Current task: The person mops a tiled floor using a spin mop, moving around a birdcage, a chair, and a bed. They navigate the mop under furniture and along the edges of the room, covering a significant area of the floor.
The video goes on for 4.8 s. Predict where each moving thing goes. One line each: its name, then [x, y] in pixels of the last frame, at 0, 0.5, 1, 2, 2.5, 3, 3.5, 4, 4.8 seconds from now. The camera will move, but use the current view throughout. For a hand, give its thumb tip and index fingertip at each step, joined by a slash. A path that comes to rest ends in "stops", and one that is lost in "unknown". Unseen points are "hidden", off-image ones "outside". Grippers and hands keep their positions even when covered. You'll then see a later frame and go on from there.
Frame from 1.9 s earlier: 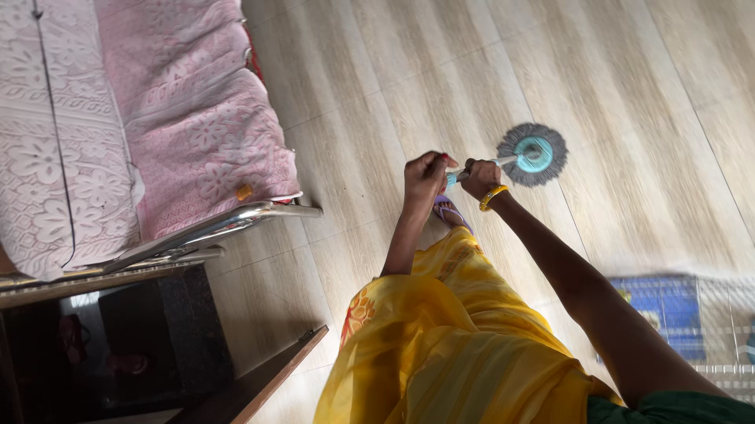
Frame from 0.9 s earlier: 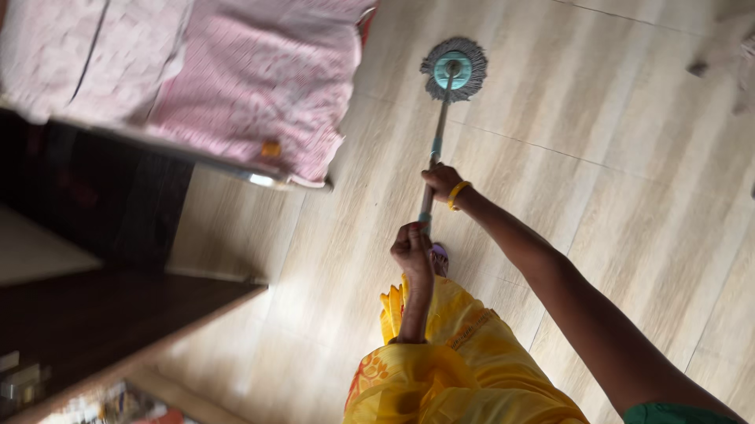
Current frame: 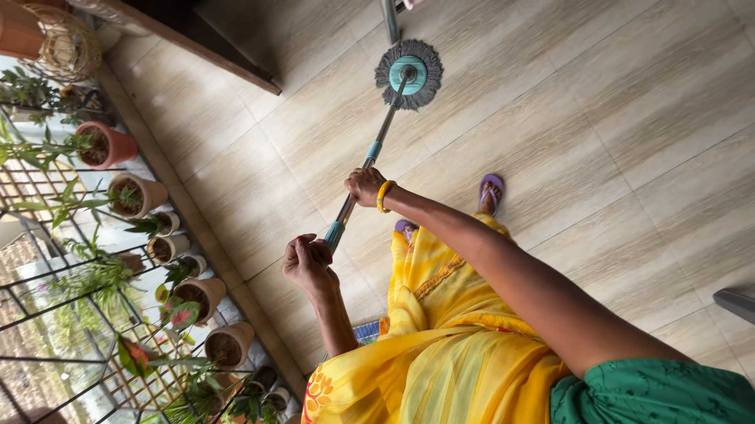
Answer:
spin mop with teal and grey head: [408, 75] outside outside [536, 79] [446, 99] [597, 87] outside [680, 211] [359, 109]
left hand: [297, 237]/[314, 238] [442, 114]/[453, 119] [629, 66]/[633, 78] [364, 173]/[376, 177] [273, 197]/[286, 203] [449, 153]/[456, 163] [623, 190]/[620, 199] [542, 184]/[543, 192] [220, 242]/[229, 243]
right hand: [352, 195]/[354, 190] [461, 101]/[463, 96] [633, 78]/[635, 69] [413, 166]/[415, 162] [347, 177]/[350, 175] [478, 151]/[480, 148] [613, 196]/[617, 195] [533, 205]/[542, 206] [299, 199]/[302, 195]

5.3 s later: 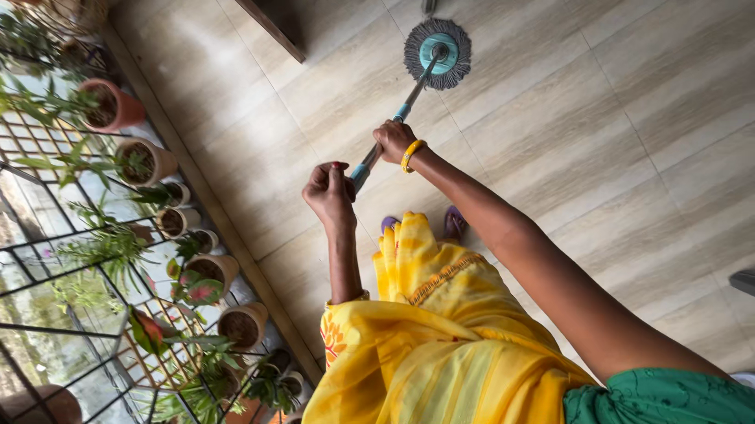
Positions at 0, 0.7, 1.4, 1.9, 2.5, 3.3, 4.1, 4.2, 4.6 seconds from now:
spin mop with teal and grey head: [438, 54] [535, 171] [354, 80] [321, 7] [402, 104] [489, 31] [496, 69] [496, 90] [492, 92]
left hand: [337, 164]/[346, 168] [424, 108]/[430, 128] [168, 120]/[182, 131] [214, 109]/[226, 119] [267, 78]/[278, 88] outside outside outside outside
right hand: [381, 145]/[383, 144] [442, 157]/[460, 162] [280, 128]/[284, 128] [301, 108]/[302, 106] [346, 125]/[352, 124] [389, 40]/[395, 41] [418, 45]/[424, 44] [424, 63]/[428, 63] [440, 59]/[444, 57]

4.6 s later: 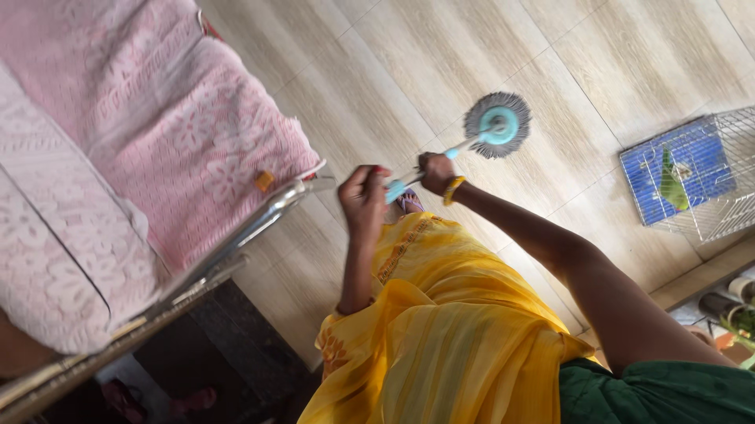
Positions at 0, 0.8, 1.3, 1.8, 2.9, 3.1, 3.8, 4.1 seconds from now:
spin mop with teal and grey head: [498, 125] [360, 82] [475, 50] [596, 135] [407, 126] [336, 137] [466, 150] [567, 195]
left hand: [378, 169]/[387, 175] [185, 180]/[201, 187] [343, 130]/[350, 143] [475, 172]/[472, 186] [251, 181]/[259, 186] [152, 175]/[163, 181] [288, 183]/[291, 190] [407, 205]/[407, 212]
right hand: [424, 172]/[424, 169] [294, 159]/[296, 153] [398, 132]/[399, 127] [493, 180]/[498, 173] [322, 169]/[330, 167] [259, 170]/[263, 160] [343, 186]/[347, 180] [437, 212]/[441, 208]

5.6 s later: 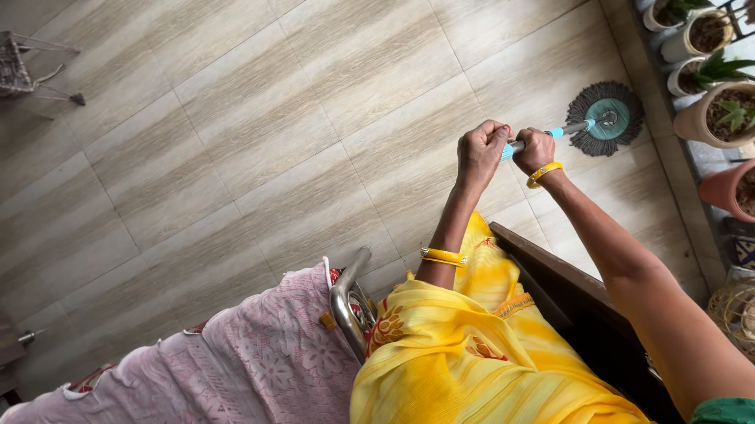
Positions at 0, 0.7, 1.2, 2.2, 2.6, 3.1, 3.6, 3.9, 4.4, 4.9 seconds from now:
spin mop with teal and grey head: [605, 119] [485, 13] [394, 199] [421, 182] [507, 121] [609, 157] [503, 195] [382, 228] [319, 313] [401, 234]
left hand: [503, 124]/[507, 130] [443, 155]/[450, 153] [336, 358]/[343, 353] [377, 317]/[382, 316] [457, 228]/[460, 233] [519, 218]/[518, 225] [405, 304]/[412, 306] [340, 385]/[347, 383] outside [339, 382]/[346, 383]
right hand: [513, 136]/[516, 138] [440, 135]/[448, 130] [366, 284]/[369, 279] [408, 256]/[407, 253] [467, 200]/[472, 195] [522, 204]/[527, 205] [432, 253]/[436, 251] [375, 294]/[375, 292] [346, 364]/[347, 359] [382, 304]/[383, 300]

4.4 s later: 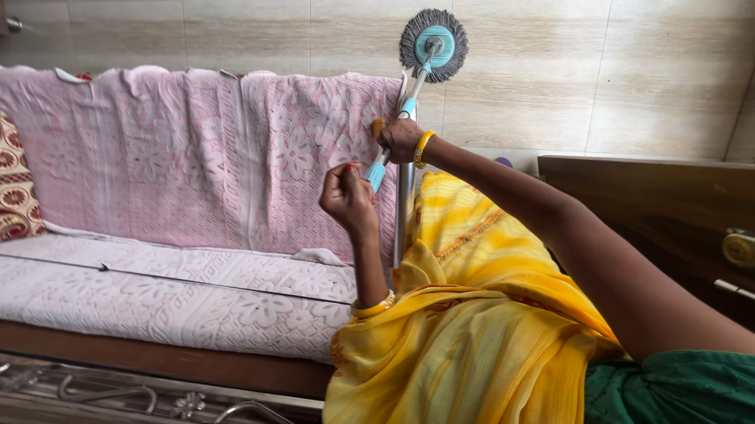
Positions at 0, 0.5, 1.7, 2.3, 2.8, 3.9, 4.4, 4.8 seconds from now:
spin mop with teal and grey head: [433, 47] [559, 10] [584, 8] [403, 54] [495, 49] outside [735, 56] outside
dark brown wooden door: [672, 224] [672, 224] [672, 224] [672, 224] [672, 224] [672, 224] [672, 224] outside
left hand: [353, 169]/[358, 168] [431, 106]/[438, 111] [501, 104]/[512, 108] [428, 176]/[434, 172] [445, 187]/[455, 183] [642, 77]/[645, 86] [631, 72]/[631, 78] [722, 69]/[717, 74]
right hand: [390, 155]/[393, 149] [454, 117]/[458, 113] [496, 101]/[503, 97] [423, 149]/[422, 147] [459, 160]/[458, 155] [606, 92]/[613, 89] [606, 109]/[614, 98] [638, 177]/[640, 168]

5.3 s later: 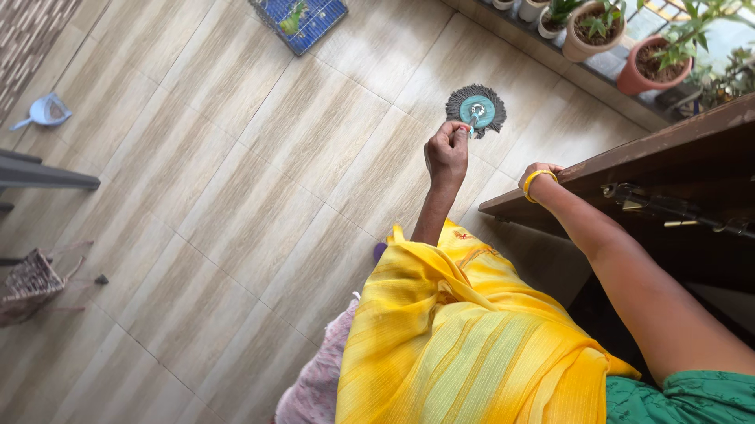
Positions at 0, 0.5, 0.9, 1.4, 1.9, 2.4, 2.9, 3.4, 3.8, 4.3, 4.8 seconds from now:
spin mop with teal and grey head: [477, 112] [444, 105] [440, 104] [442, 95] [468, 25] [513, 23] [630, 79] [666, 103] [605, 107] [452, 84] [476, 95]
dark brown wooden door: [661, 200] [601, 250] [614, 268] [609, 261] stops
left hand: [462, 127]/[466, 129] [420, 129]/[425, 131] [413, 128]/[420, 131] [368, 142]/[375, 143] [409, 92]/[410, 96] [402, 49]/[402, 53] [530, 102]/[529, 106] [574, 134]/[571, 136] [483, 113]/[481, 118] [318, 128]/[322, 132] [340, 126]/[342, 131]
right hand: [540, 192]/[537, 183] [527, 236]/[528, 230] [521, 248]/[523, 245] [402, 155]/[400, 146] [429, 111]/[431, 106] [417, 82]/[430, 84] [532, 128]/[543, 133] [564, 154]/[576, 157] [485, 146]/[500, 152] [358, 153]/[368, 151] [374, 148]/[385, 152]

